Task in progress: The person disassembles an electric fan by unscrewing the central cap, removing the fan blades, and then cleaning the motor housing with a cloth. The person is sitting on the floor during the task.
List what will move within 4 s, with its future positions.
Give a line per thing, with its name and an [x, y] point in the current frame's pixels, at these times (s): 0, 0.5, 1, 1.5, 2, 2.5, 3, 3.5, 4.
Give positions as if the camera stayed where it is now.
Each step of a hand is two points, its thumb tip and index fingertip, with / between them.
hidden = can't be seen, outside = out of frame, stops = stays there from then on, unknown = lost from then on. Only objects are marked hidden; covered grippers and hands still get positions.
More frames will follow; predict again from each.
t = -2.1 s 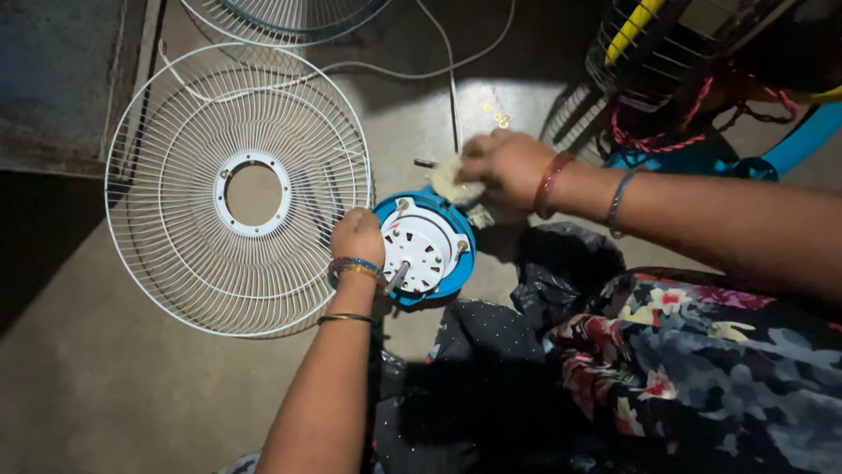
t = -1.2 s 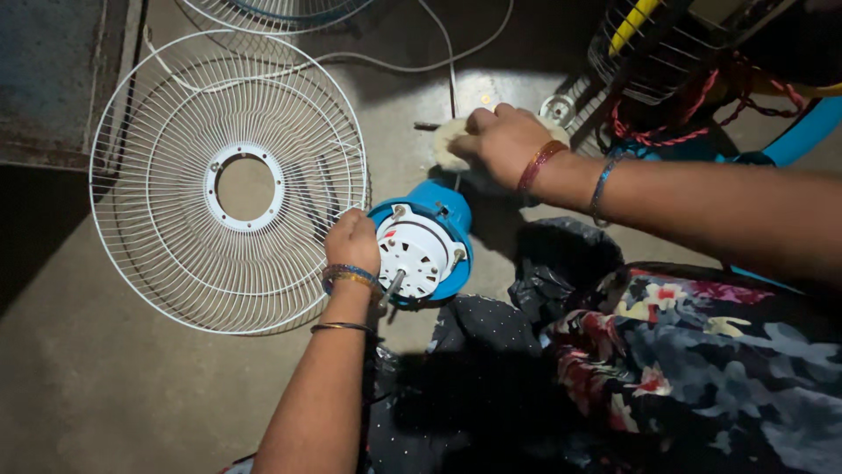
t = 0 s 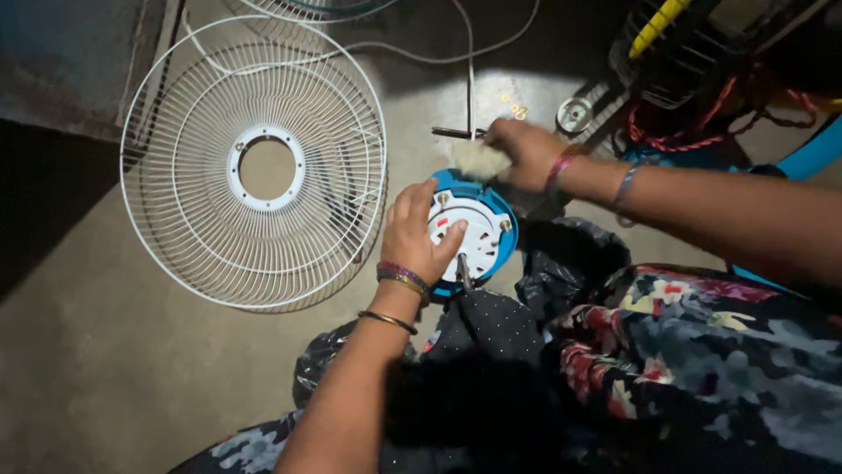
blue and white fan motor housing: [460, 234] [438, 214] [430, 208] [431, 206] [426, 199] [444, 191] [449, 190] [447, 198] [453, 193]
beige cleaning cloth: [480, 159] [485, 157] [497, 225] [504, 228] [500, 174] [503, 143] [506, 145] [505, 141] [540, 98]
left hand: [460, 225]/[432, 183] [429, 199]/[424, 171] [413, 199]/[407, 161] [444, 204]/[423, 162] [430, 196]/[415, 171] [462, 189]/[433, 158] [460, 174]/[422, 145] [463, 188]/[433, 155] [464, 181]/[420, 151]
right hand: [498, 175]/[489, 139] [496, 174]/[488, 147] [491, 203]/[481, 168] [500, 214]/[489, 186] [507, 193]/[499, 160] [521, 171]/[512, 137] [541, 180]/[505, 151] [536, 185]/[511, 181] [548, 164]/[522, 138]

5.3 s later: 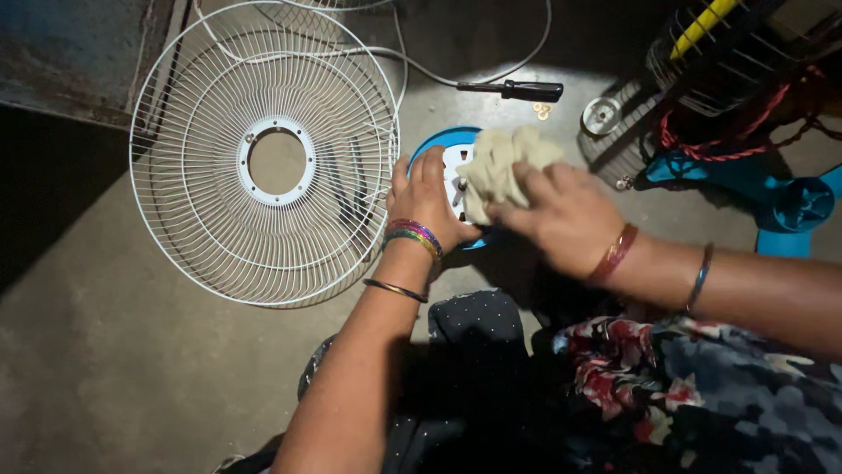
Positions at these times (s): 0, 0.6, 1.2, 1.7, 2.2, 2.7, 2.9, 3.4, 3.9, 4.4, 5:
blue and white fan motor housing: [460, 187] [468, 189] [464, 187] [458, 183] [454, 178] [455, 175] [458, 173] [472, 178] [490, 182] [497, 178] [497, 175]
beige cleaning cloth: [505, 169] [525, 123] [535, 110] [497, 165] [497, 153] [519, 135] [576, 102] [555, 161] [592, 186] [625, 140] [590, 220]
left hand: [479, 234]/[436, 143] [480, 236]/[451, 144] [483, 231]/[440, 143] [477, 228]/[435, 139] [476, 221]/[432, 134] [478, 216]/[431, 128] [481, 213]/[431, 127] [499, 217]/[452, 132] [492, 202]/[477, 125] [493, 186]/[482, 121] [501, 202]/[484, 122]
right hand: [524, 203]/[488, 190] [535, 180]/[524, 140] [547, 171]/[519, 144] [520, 201]/[486, 188] [512, 205]/[479, 190] [529, 183]/[507, 153] [578, 161]/[572, 101] [561, 216]/[539, 161] [579, 236]/[587, 194] [642, 201]/[652, 119] [648, 233]/[626, 182]

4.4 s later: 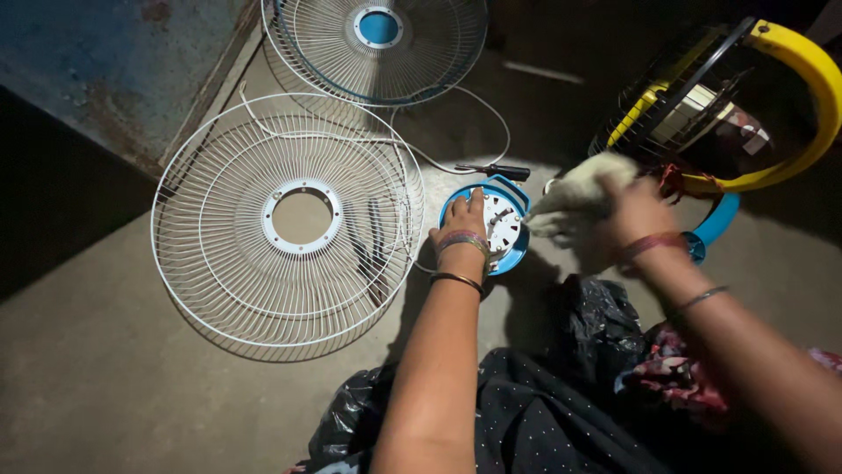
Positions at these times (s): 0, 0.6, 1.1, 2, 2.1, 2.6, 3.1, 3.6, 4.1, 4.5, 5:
beige cleaning cloth: [576, 201] [559, 255] [549, 261] [552, 264] [523, 273] [521, 275] [532, 258] [530, 243] [526, 256] [529, 268] [516, 308]
left hand: [482, 234]/[475, 186] [488, 246]/[476, 187] [486, 243]/[477, 188] [492, 255]/[475, 193] [491, 251]/[476, 189] [487, 249]/[475, 192] [488, 249]/[475, 188] [488, 250]/[474, 190] [490, 242]/[477, 184] [490, 246]/[476, 190] [487, 248]/[476, 195]
right hand: [592, 243]/[593, 189] [600, 262]/[581, 228] [569, 258]/[579, 241] [510, 289]/[520, 241] [522, 281]/[521, 244] [534, 266]/[520, 250] [550, 253]/[549, 223] [535, 262]/[519, 238] [526, 276]/[520, 253] [532, 287]/[516, 266] [528, 293]/[512, 263]

